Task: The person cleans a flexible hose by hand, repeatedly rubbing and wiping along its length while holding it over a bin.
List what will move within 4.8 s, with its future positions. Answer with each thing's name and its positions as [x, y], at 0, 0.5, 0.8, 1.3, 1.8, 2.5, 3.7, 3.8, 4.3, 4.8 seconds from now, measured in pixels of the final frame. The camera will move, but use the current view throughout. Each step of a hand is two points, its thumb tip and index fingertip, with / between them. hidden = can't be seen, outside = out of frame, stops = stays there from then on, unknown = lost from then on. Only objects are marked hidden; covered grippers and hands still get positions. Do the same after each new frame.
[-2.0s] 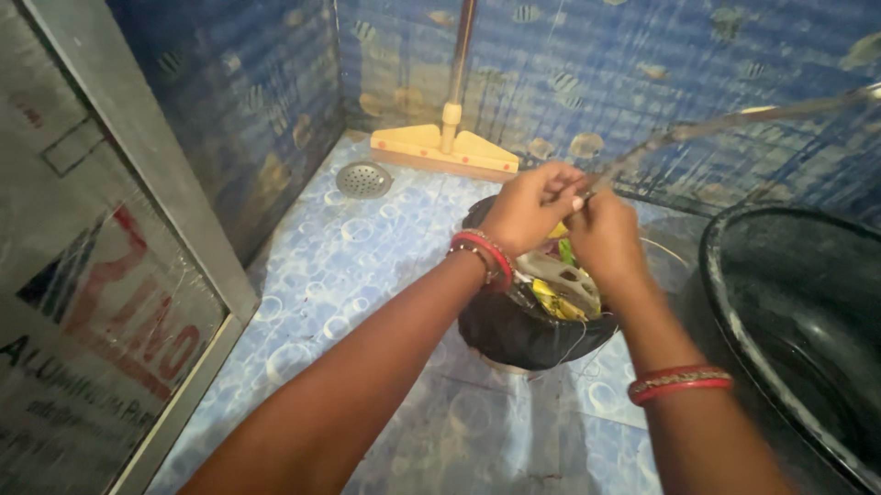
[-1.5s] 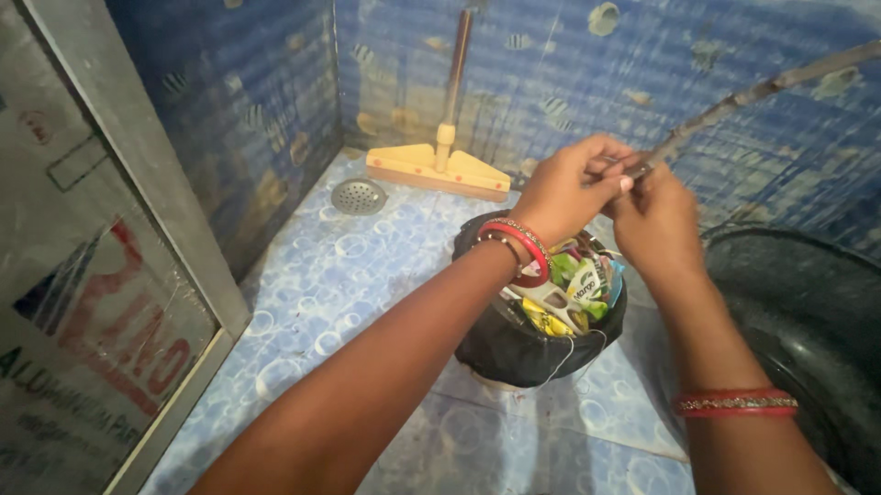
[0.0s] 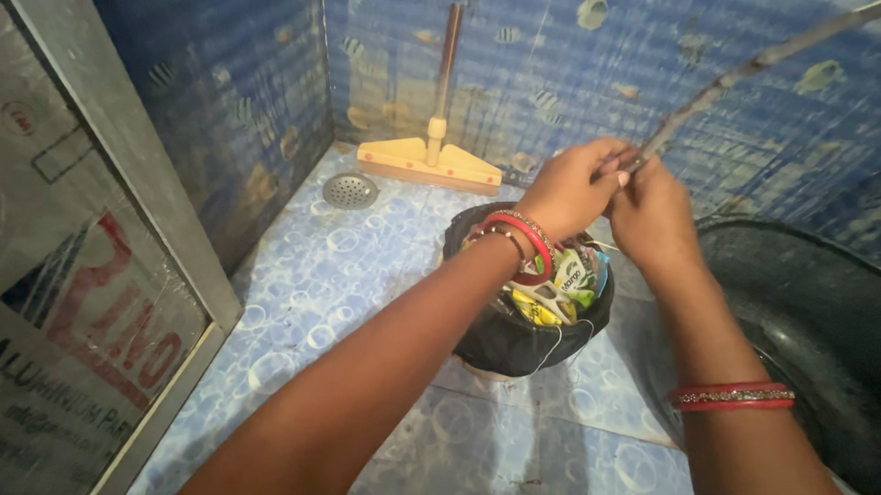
long curved wooden stick: [655, 142] [621, 184] [616, 201] [676, 137] [654, 191] [646, 195] [637, 223] [639, 220] [692, 161] [651, 204]
left hand: [626, 173]/[632, 148] [593, 216]/[595, 200] [585, 227]/[591, 205] [647, 171]/[645, 144] [624, 223]/[626, 204] [615, 232]/[616, 213] [616, 253]/[614, 244] [618, 252]/[616, 241] [671, 194]/[668, 180] [627, 230]/[630, 218]
right hand: [612, 178]/[615, 164] [585, 218]/[591, 201] [583, 232]/[585, 217] [633, 175]/[636, 163] [615, 221]/[620, 210] [603, 233]/[609, 216] [605, 257]/[613, 245] [608, 254]/[617, 245] [652, 203]/[661, 184] [620, 236]/[627, 221]

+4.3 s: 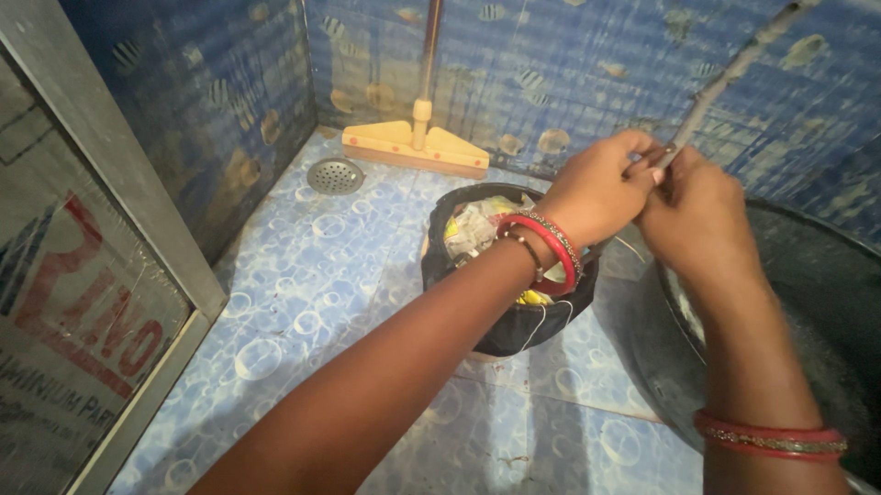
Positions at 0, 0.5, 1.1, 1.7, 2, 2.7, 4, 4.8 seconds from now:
long curved wooden stick: [680, 139] [638, 184] [629, 195] [642, 132] [630, 130] [604, 140] [601, 143] [555, 158]
left hand: [658, 173]/[656, 159] [614, 211]/[617, 199] [607, 222]/[606, 210] [618, 175]/[616, 161] [606, 172]/[602, 157] [581, 179]/[577, 165] [575, 178]/[574, 163] [523, 187]/[528, 178]
right hand: [639, 182]/[648, 164] [607, 217]/[615, 202] [598, 227]/[605, 214] [599, 181]/[613, 163] [589, 178]/[602, 160] [560, 189]/[564, 170] [562, 186]/[571, 176] [513, 196]/[525, 182]

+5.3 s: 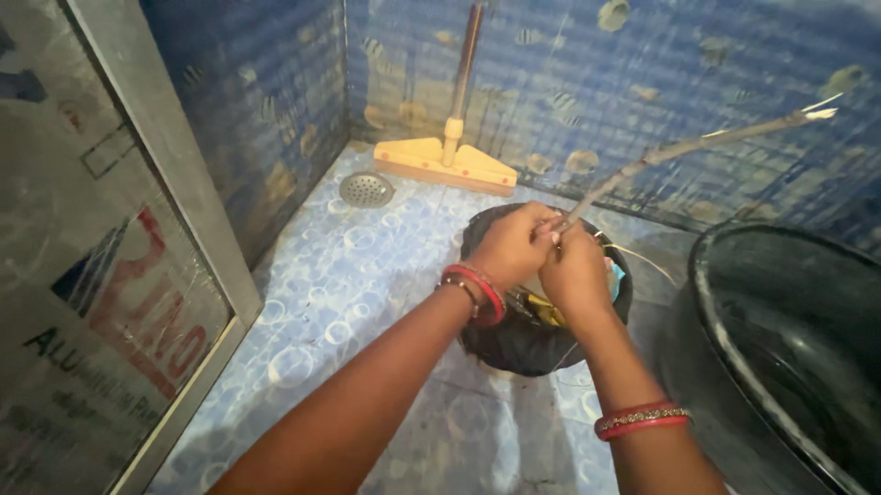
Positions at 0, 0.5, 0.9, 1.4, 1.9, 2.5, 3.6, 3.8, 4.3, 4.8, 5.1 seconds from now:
long curved wooden stick: [582, 206] [645, 137] [635, 156] [614, 187] [653, 155] [657, 168] [678, 148] [696, 119] [707, 140] [675, 174] [670, 195]
left hand: [553, 227]/[556, 217] [612, 173]/[609, 150] [606, 189]/[603, 172] [582, 214]/[583, 201] [618, 191]/[616, 169] [624, 201]/[624, 184] [645, 177]/[652, 163] [667, 151]/[673, 136] [690, 173]/[702, 151] [653, 203]/[644, 201] [642, 228]/[643, 213]
right hand: [551, 235]/[552, 226] [597, 173]/[595, 163] [597, 185]/[598, 175] [580, 219]/[582, 207] [616, 188]/[611, 178] [619, 199]/[618, 189] [628, 179]/[629, 171] [648, 153]/[650, 143] [674, 173]/[671, 163] [648, 206]/[647, 198] [633, 229]/[639, 220]

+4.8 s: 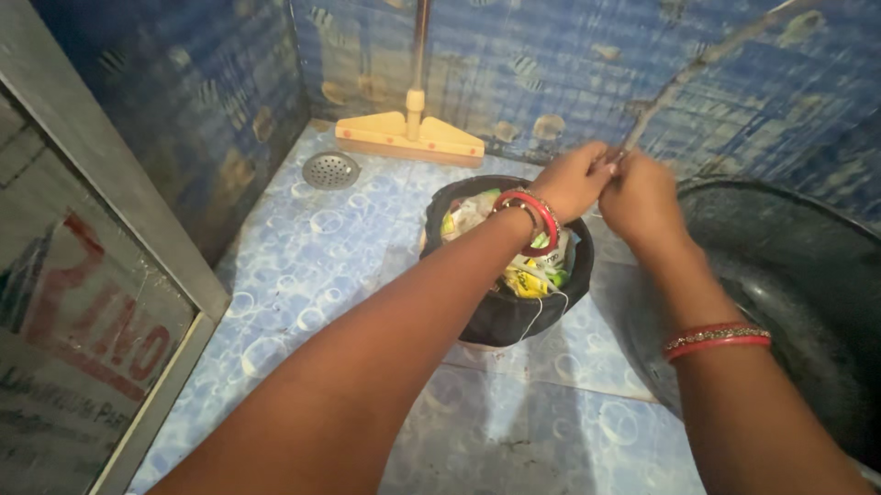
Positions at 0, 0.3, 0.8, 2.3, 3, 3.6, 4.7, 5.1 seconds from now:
long curved wooden stick: [633, 136] [629, 158] [695, 81] [685, 84] [639, 139] [600, 166] [624, 130] [611, 149]
left hand: [614, 167]/[605, 166] [604, 193]/[604, 178] [668, 120]/[653, 116] [670, 121]/[661, 114] [611, 173]/[607, 166] [586, 204]/[585, 188] [607, 173]/[601, 157] [596, 196]/[588, 184]
right hand: [608, 170]/[607, 162] [594, 195]/[601, 185] [649, 129]/[647, 114] [656, 133]/[659, 119] [609, 181]/[613, 166] [569, 211]/[581, 182] [596, 183]/[608, 163] [572, 205]/[591, 184]

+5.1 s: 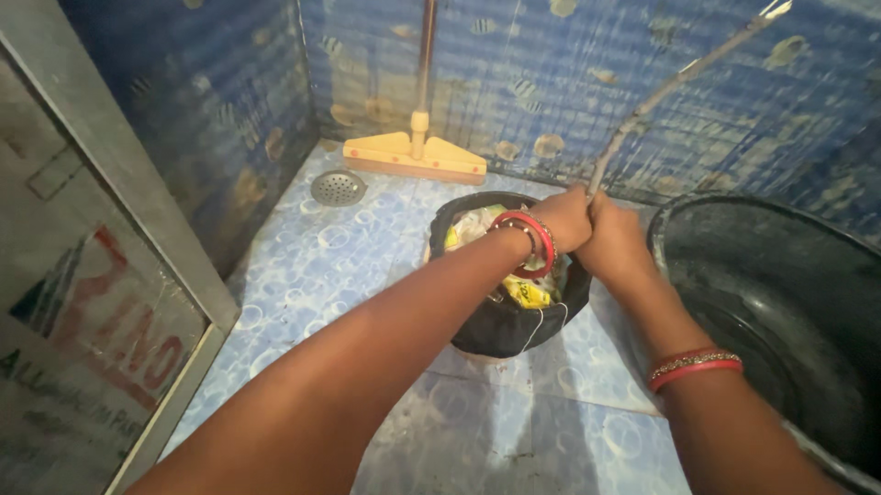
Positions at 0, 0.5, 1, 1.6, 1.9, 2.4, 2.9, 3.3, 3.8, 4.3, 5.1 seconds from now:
long curved wooden stick: [600, 169] [582, 180] [597, 166] [594, 166] [591, 167] [593, 140] [581, 144] [581, 157] [593, 150] [593, 111] [566, 142]
left hand: [588, 213]/[581, 203] [574, 224]/[563, 211] [587, 211]/[582, 195] [579, 209]/[572, 195] [573, 210]/[564, 190] [585, 179]/[580, 172] [567, 187]/[560, 178] [562, 199]/[557, 186] [577, 184]/[575, 172] [582, 145]/[584, 132] [548, 178]/[543, 162]
right hand: [565, 222]/[583, 202] [556, 224]/[569, 210] [565, 220]/[580, 200] [551, 215]/[569, 193] [554, 212]/[570, 188] [560, 201]/[574, 172] [535, 204]/[557, 178] [538, 213]/[560, 178] [559, 198]/[567, 181] [570, 158]/[575, 138] [527, 184]/[543, 168]

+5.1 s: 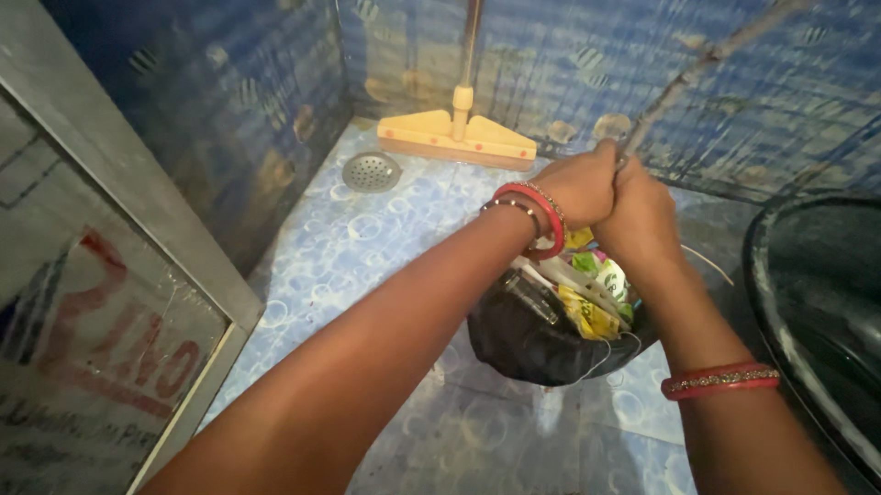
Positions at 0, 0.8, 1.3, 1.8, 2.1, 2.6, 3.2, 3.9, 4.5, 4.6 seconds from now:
long curved wooden stick: [637, 135] [649, 124] [642, 117] [630, 165] [622, 180] [655, 118] [653, 140] [631, 157] [679, 117] [683, 117]
left hand: [610, 178]/[605, 158] [619, 173]/[619, 156] [603, 174]/[603, 156] [597, 209]/[590, 189] [576, 236]/[578, 207] [621, 177]/[619, 164] [618, 199]/[618, 178] [601, 217]/[601, 194] [643, 189]/[653, 170] [645, 189]/[652, 168]
right hand: [585, 185]/[606, 166] [604, 184]/[620, 168] [587, 184]/[603, 162] [572, 215]/[591, 200] [558, 243]/[582, 215] [604, 191]/[620, 159] [599, 212]/[616, 182] [583, 226]/[603, 197] [637, 206]/[648, 166] [636, 206]/[651, 166]

